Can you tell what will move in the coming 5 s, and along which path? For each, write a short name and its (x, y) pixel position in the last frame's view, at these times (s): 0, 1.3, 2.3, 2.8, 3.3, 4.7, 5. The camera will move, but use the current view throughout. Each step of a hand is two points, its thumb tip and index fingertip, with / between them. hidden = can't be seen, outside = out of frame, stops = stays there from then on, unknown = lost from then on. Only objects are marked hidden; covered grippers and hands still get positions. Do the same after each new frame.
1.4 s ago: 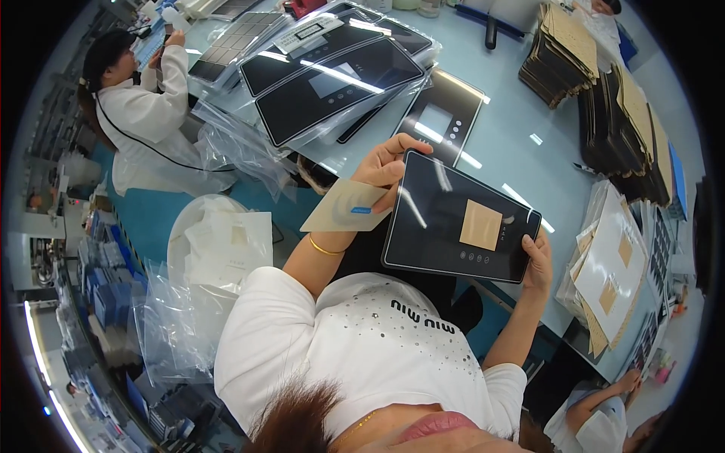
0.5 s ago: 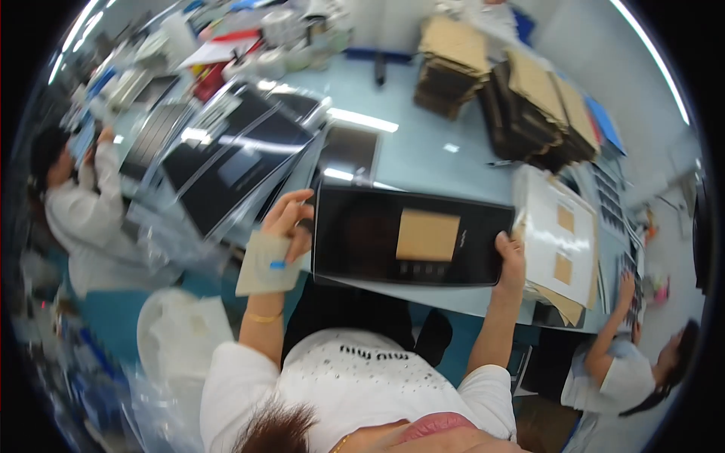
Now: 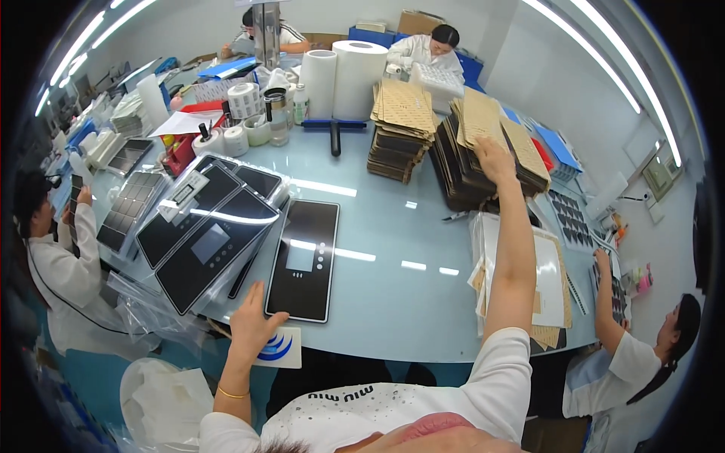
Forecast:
white scraper card with blue logo: (275, 348) (333, 350) (446, 296) (439, 286) (457, 296) (495, 320) (371, 315)
tan die-cut adhesive sheet: hidden hidden (546, 214) (510, 262) (519, 258) (567, 251) (447, 232)
white glossy backing sheet: (535, 272) (535, 272) (533, 248) (504, 284) (512, 284) (517, 267) (517, 267)
tan die-cut adhesive sheet: hidden hidden (526, 286) (502, 312) (502, 318) (519, 292) (519, 292)
left hand: (283, 316)/(262, 283) (358, 310)/(362, 288) (477, 271)/(472, 267) (459, 269)/(454, 267) (471, 269)/(469, 267) (522, 276)/(523, 244) (393, 235)/(384, 228)
right hand: (480, 143)/(480, 130) (449, 301)/(457, 271) (571, 322)/(570, 310) (495, 278)/(496, 273) (479, 270)/(480, 268) (600, 263)/(601, 256) (509, 239)/(516, 221)

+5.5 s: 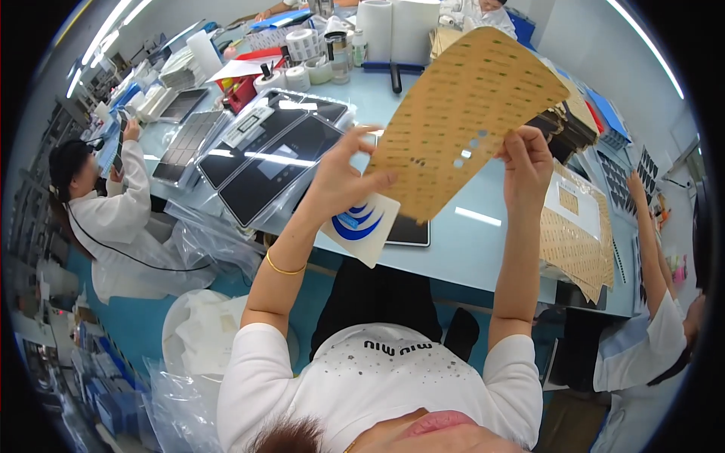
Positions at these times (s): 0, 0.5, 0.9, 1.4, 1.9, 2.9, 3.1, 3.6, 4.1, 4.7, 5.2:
white scraper card with blue logo: (360, 224) (375, 239) (371, 254) (376, 274) (384, 272) (384, 272) (383, 273) (382, 272) (393, 279) (430, 287) (397, 250)
black glass panel with display window: (408, 231) (408, 231) (400, 188) (406, 191) stops
tan die-cut adhesive sheet: (462, 122) (440, 163) (479, 162) (420, 182) (408, 191) stops
left hand: (390, 168)/(380, 137) (403, 205)/(395, 175) (392, 226)/(385, 186) (373, 268)/(375, 257) (374, 273)/(369, 268) (375, 271)/(368, 267) (375, 270)/(367, 266) (373, 271)/(365, 265) (382, 277)/(376, 277) (414, 285)/(416, 281) (389, 251)/(392, 247)
right hand: (510, 135)/(507, 133) (469, 189)/(487, 155) (503, 176)/(529, 156) (454, 194)/(473, 163) (441, 206)/(457, 173) (442, 206)/(454, 173) (441, 205)/(451, 173) (438, 203)/(445, 172) (438, 202)/(444, 171) (436, 203)/(440, 170) (434, 206)/(437, 172)

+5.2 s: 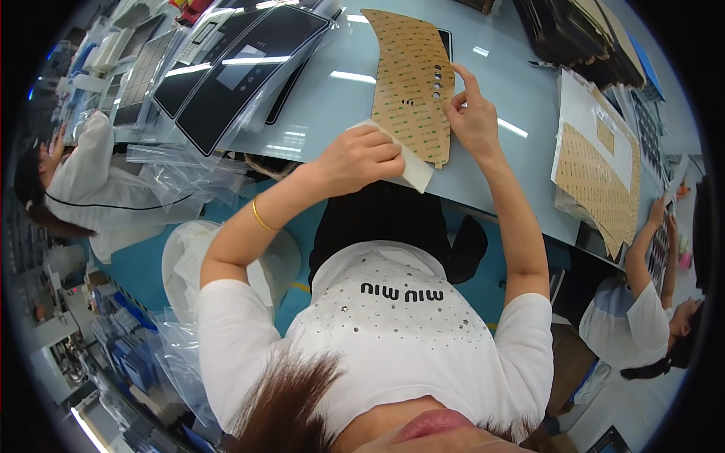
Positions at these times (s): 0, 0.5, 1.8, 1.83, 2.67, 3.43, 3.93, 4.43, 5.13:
white scraper card with blue logo: (402, 162) (427, 136) (437, 63) (435, 58) (394, 43) (365, 188) (401, 30) (357, 61) (295, 107)
black glass panel with display window: (412, 91) (412, 91) (412, 91) (412, 91) (412, 91) (412, 91) (412, 91) (422, 78) (385, 41)
tan die-cut adhesive sheet: (412, 85) (415, 78) (419, 87) (418, 87) (414, 89) (414, 89) (414, 89) (422, 78) (385, 42)
left hand: (391, 163)/(396, 159) (432, 149)/(433, 143) (441, 73)/(445, 66) (441, 68)/(445, 60) (393, 50)/(398, 48) (360, 195)/(363, 189) (398, 43)/(404, 38) (352, 17)/(360, 20) (300, 58)/(304, 66)
right hand: (449, 107)/(454, 67) (458, 73)/(458, 56) (452, 45)/(451, 33) (453, 43)/(452, 30) (471, 35)/(471, 27) (446, 30)/(442, 23) (433, 15)/(439, 22) (462, 7)/(462, 2) (526, 108)/(556, 88)

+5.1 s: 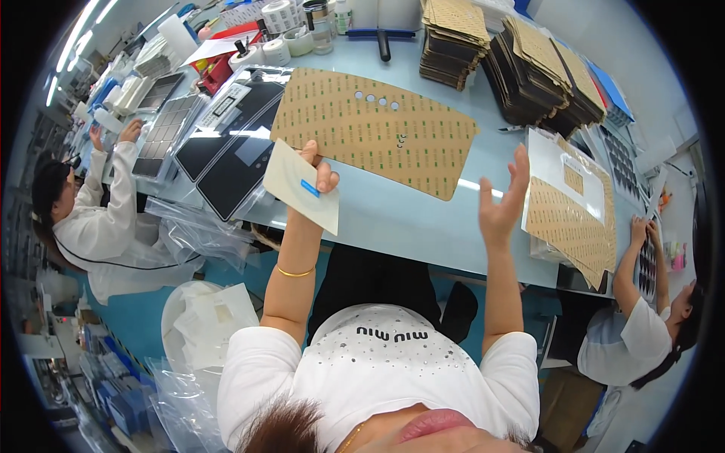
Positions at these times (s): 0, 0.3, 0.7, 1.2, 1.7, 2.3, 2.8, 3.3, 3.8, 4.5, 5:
white scraper card with blue logo: (301, 187) (329, 208) (319, 251) (337, 266) (352, 245) (365, 213) (311, 239) (263, 288) (219, 244) (205, 126) (205, 126)
black glass panel with display window: (374, 129) (395, 151) (406, 183) (394, 179) (393, 169) (544, 34) (538, 53) stops
tan die-cut adhesive sheet: (374, 129) (395, 151) (420, 184) (414, 179) (414, 169) (544, 34) (538, 53) stops
black glass panel with display window: (240, 168) (240, 168) (240, 168) (240, 168) (240, 168) (240, 168) (240, 168) (240, 168) (295, 108) (427, 173) (433, 172)
black glass panel with display window: (224, 130) (224, 130) (224, 130) (224, 130) (224, 130) (224, 130) (224, 130) (224, 130) (310, 74) (370, 168) (368, 146)
clear plastic protective film: hidden hidden hidden hidden hidden hidden hidden (243, 140) (303, 92) (400, 168) (411, 168)
left hand: (306, 144)/(310, 152) (330, 157)/(335, 146) (336, 193)/(316, 146) (341, 200)/(321, 152) (338, 181)/(320, 172) (361, 157)/(363, 154) (303, 178)/(304, 174) (240, 239)/(242, 236) (186, 213)/(188, 207) (358, 156)/(355, 129) (424, 223)/(423, 181)
right hand: (490, 173)/(514, 150) (481, 182)/(479, 178) (491, 187)/(482, 181) (473, 191)/(461, 188) (472, 190)/(459, 186) (564, 54)/(565, 45) (500, 54)/(500, 48) (325, 134)/(306, 120) (410, 47)/(405, 39) (473, 206)/(471, 198) (480, 139)/(478, 140)

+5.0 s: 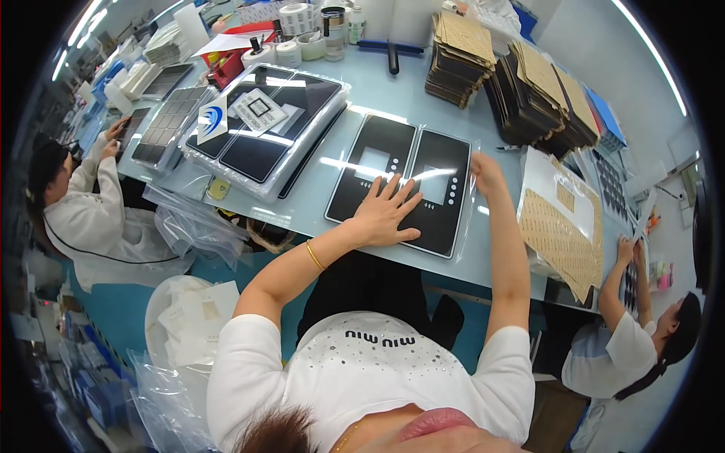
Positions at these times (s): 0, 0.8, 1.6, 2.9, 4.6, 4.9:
black glass panel with display window: (437, 190) (437, 190) (437, 190) (437, 190) (438, 169) (452, 175)
clear plastic protective film: (406, 179) (403, 156) (370, 219) (315, 284) hidden hidden
left hand: (417, 232)/(417, 192) (411, 190)/(387, 145) (407, 208)/(367, 164) (260, 327)/(268, 328) (400, 209)/(401, 175) (411, 202)/(408, 170)
right hand: (473, 155)/(470, 156) (411, 199)/(407, 189) (381, 281)/(373, 272) (365, 151)/(361, 126) (452, 229)/(466, 199) (499, 228)/(512, 205)

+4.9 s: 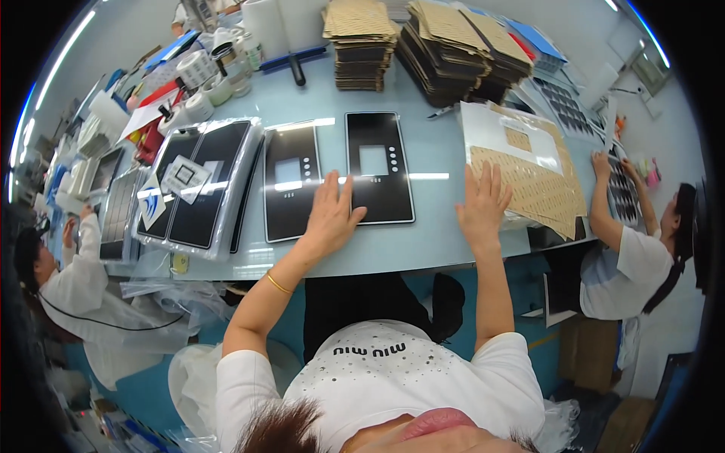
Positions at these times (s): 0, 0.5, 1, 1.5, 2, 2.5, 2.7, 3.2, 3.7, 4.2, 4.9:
white glossy backing sheet: (520, 159) (510, 165) (519, 164) (503, 158) (500, 152) (510, 157) stops
tan die-cut adhesive sheet: (526, 188) (518, 193) (525, 194) (574, 177) (631, 197) (577, 85) (501, 69) (346, 150) (370, 123) (453, 83) (417, 122)
black glass panel with display window: (378, 166) (378, 166) (378, 166) (378, 166) (378, 166) (378, 166) (378, 166) (378, 166) (378, 166) (375, 171) (374, 193)
left hand: (360, 207)/(346, 176) (469, 196)/(467, 201) (488, 195)/(486, 200) (445, 179)/(443, 182) (437, 173)/(436, 175) (526, 151)/(525, 127) (482, 125)/(485, 109) (302, 146)/(284, 131) (340, 193)/(325, 164) (392, 234)/(377, 193) (206, 157)/(168, 152)
right hand: (461, 199)/(466, 171) (480, 215)/(486, 197) (488, 210)/(491, 205) (617, 181)/(615, 182) (672, 196)/(668, 194) (614, 112)/(608, 101) (563, 114)/(552, 100) (414, 129)/(413, 117) (413, 137)/(420, 97) (469, 117)/(501, 92) (422, 158)/(443, 126)

